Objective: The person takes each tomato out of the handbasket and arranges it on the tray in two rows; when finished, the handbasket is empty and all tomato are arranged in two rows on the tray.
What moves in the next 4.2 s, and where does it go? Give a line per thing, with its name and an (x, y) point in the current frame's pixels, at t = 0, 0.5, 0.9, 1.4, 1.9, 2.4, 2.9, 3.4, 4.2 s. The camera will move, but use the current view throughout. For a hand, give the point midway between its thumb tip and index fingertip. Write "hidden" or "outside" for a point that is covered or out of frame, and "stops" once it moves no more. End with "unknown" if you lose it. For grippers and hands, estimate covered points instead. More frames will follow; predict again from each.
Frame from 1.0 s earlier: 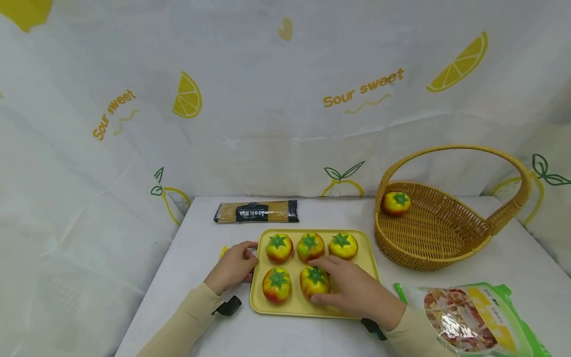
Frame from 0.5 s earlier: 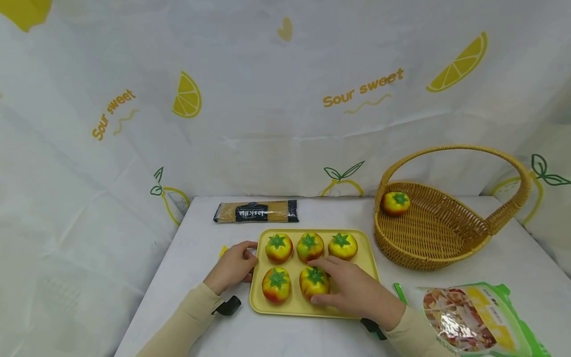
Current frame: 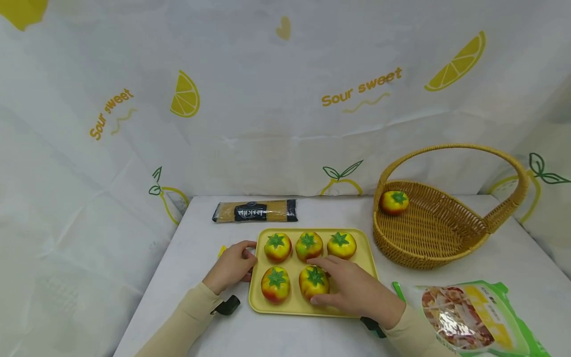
yellow-red tomato with green top: (394, 202) (394, 202) (394, 202) (394, 202) (396, 202) (396, 201) (396, 203) (403, 208) (378, 247)
left hand: (263, 254) (264, 254) (263, 254) (262, 255) (263, 255) (263, 256) (264, 255) (264, 255) (263, 267)
right hand: (316, 282) (316, 281) (329, 268) (392, 218) (407, 200) (398, 200) (398, 201) (404, 206) (379, 247)

